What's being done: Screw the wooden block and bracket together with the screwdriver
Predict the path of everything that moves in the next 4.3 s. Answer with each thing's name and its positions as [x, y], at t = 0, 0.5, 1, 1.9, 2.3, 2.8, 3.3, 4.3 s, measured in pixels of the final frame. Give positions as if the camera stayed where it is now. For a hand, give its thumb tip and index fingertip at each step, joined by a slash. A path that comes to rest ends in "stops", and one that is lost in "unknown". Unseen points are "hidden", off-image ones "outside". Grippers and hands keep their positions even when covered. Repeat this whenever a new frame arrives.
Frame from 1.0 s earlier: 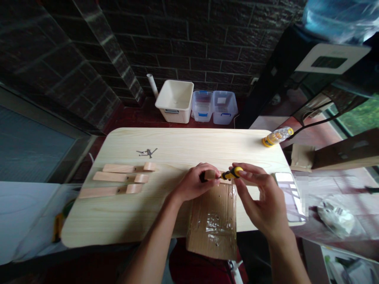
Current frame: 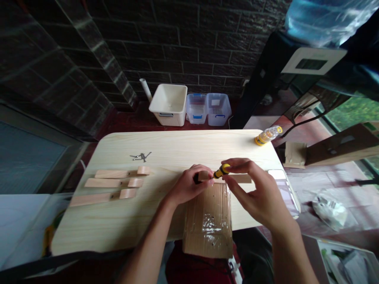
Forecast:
right hand: [227, 180]/[224, 174] [227, 180]/[227, 175] [228, 178]/[225, 172] [225, 178]/[218, 168] [227, 179]/[218, 169] [226, 182]/[219, 172] [225, 183]/[218, 170] [227, 183]/[220, 169]

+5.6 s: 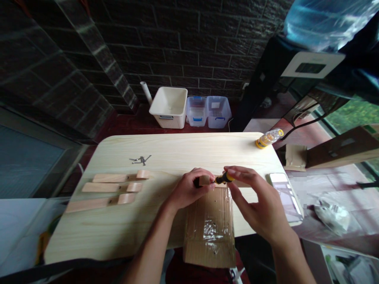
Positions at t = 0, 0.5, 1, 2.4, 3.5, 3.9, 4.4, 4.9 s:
right hand: [232, 187]/[226, 177] [231, 186]/[228, 176] [231, 186]/[229, 177] [231, 187]/[232, 182] [234, 186]/[230, 184] [234, 186]/[232, 182] [234, 186]/[232, 185] [232, 187]/[231, 186]

